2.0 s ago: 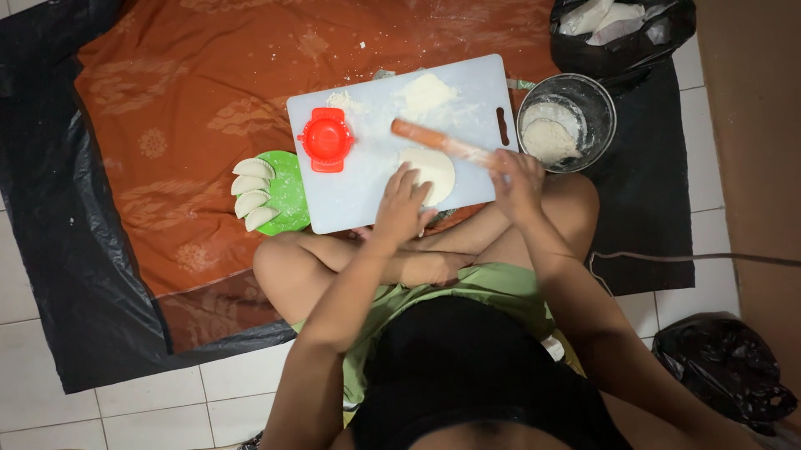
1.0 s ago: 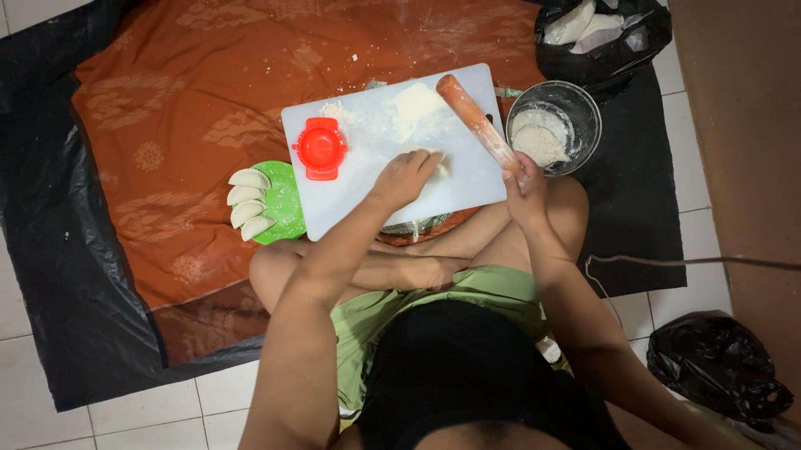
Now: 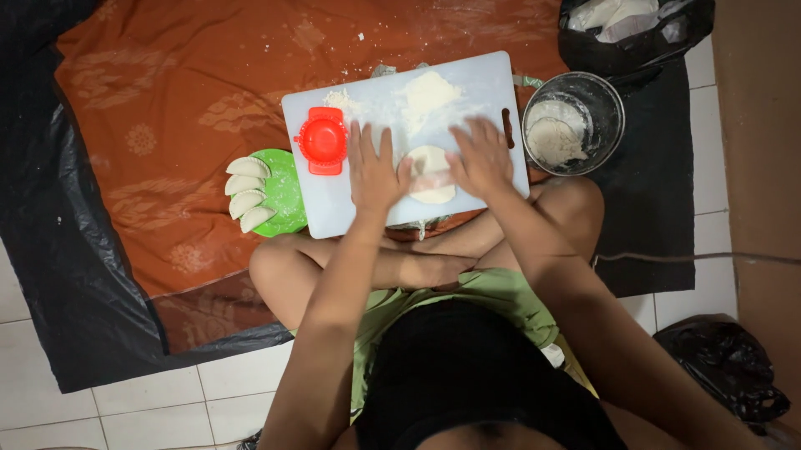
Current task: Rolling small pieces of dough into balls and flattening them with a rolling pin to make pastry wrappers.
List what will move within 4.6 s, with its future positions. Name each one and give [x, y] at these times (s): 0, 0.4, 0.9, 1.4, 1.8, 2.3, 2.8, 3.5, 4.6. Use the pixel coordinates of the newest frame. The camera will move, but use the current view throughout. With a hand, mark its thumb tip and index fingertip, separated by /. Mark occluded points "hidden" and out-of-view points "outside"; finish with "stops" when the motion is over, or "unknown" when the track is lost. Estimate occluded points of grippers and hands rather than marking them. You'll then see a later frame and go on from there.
wooden rolling pin: [433, 180] [432, 192] [428, 173] [421, 151] [438, 184] [503, 120] [523, 122] [460, 180] [444, 148]
flat round dough wrapper: [431, 174] [431, 174] [431, 174] [431, 174] [431, 174] [435, 166] [446, 165] stops
left hand: [410, 156]/[388, 130] [411, 190]/[382, 165] [398, 159]/[369, 132] [388, 109]/[361, 85] [416, 190]/[392, 160] [430, 169]/[413, 132] [432, 158]/[429, 158] [436, 176]/[409, 152] [412, 109]/[388, 82]
right hand: [450, 153]/[451, 128] [453, 175]/[458, 156] [451, 139]/[459, 116] [440, 88]/[449, 68] [460, 184]/[456, 165] [531, 169]/[545, 145] [537, 177]/[550, 153] [485, 188]/[473, 172] [464, 99]/[475, 78]

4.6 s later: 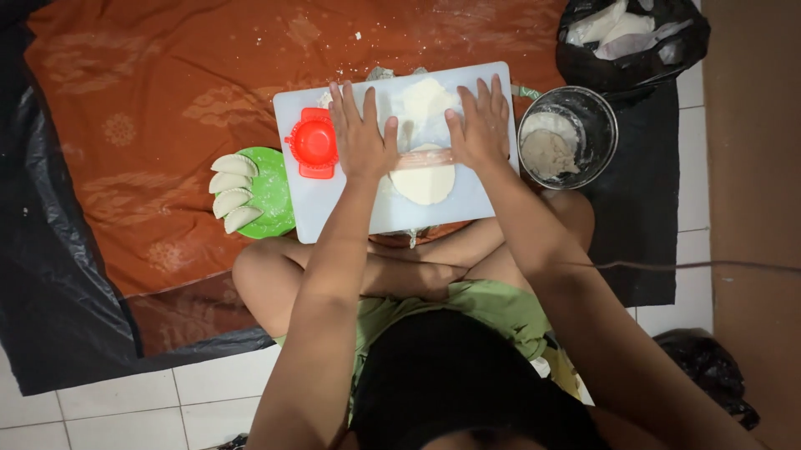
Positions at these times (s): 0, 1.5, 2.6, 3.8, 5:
wooden rolling pin: [427, 159] [418, 106] stops
flat round dough wrapper: [423, 176] [419, 166] [478, 174] [427, 169] [426, 173]
red plastic dumpling mold: [314, 143] [314, 143] [340, 162] [433, 179] [433, 179]
left hand: [396, 118]/[372, 90] [404, 158]/[394, 151] [367, 184]/[350, 171] [407, 169]/[399, 162] [410, 182]/[395, 172]
right hand: [448, 112]/[461, 91] [465, 152]/[478, 130] [491, 171]/[505, 149] [447, 170]/[454, 158] [445, 172]/[454, 153]

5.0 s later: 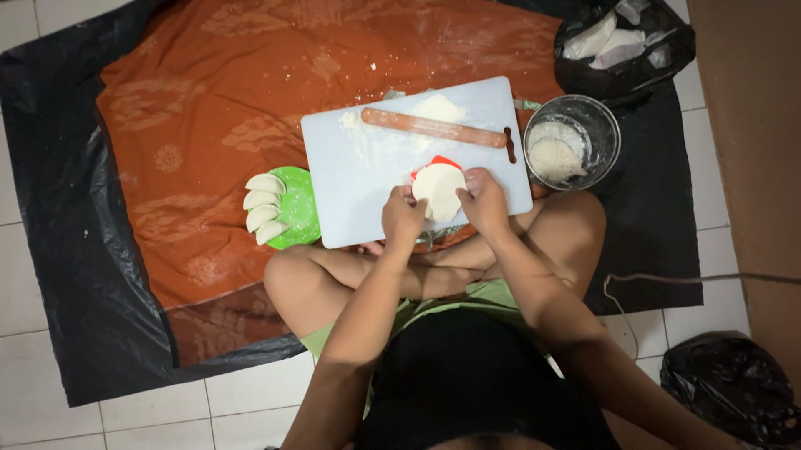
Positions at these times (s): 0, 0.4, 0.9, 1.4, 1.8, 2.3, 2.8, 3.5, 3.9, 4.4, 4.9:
flat round dough wrapper: [439, 191] [436, 191] [435, 186] [430, 184] [430, 183] [427, 185] [429, 181] [428, 193] [433, 210] [432, 211] [427, 208]
red plastic dumpling mold: [439, 181] [439, 181] [439, 181] [439, 181] [439, 181] [439, 181] [439, 181] [427, 193] [439, 202] [435, 206] [430, 204]
left hand: [425, 202]/[411, 193] [427, 203]/[410, 195] [420, 188]/[405, 180] [415, 190]/[401, 179] [408, 191]/[397, 181] [405, 186]/[388, 175] [406, 183]/[389, 170] [418, 193]/[395, 174] [423, 202]/[409, 187] [427, 209]/[414, 200] [423, 195]/[415, 187]
right hand: [457, 190]/[465, 173] [457, 190]/[465, 176] [460, 194]/[467, 183] [442, 176]/[443, 159] [450, 179]/[456, 163] [452, 184]/[459, 172] [451, 182]/[460, 172] [437, 181]/[431, 163] [435, 197]/[438, 168] [432, 199]/[431, 174] [435, 201]/[450, 147]

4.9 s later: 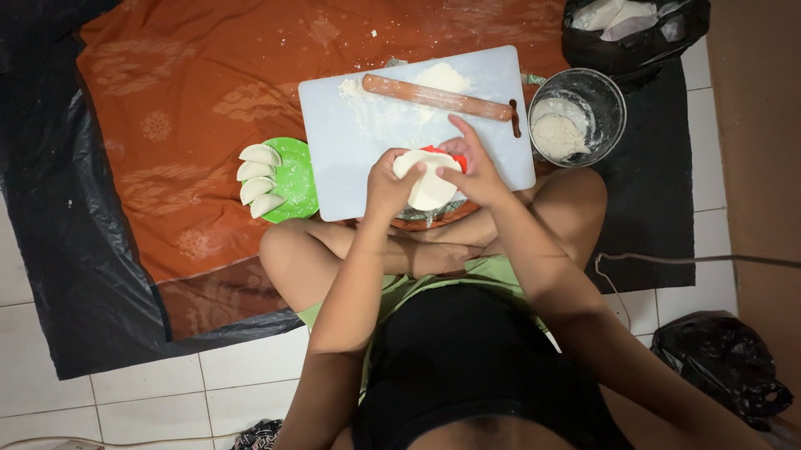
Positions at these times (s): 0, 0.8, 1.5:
right hand: [435, 171]/[453, 115] [438, 176]/[458, 127] [446, 195]/[449, 138]

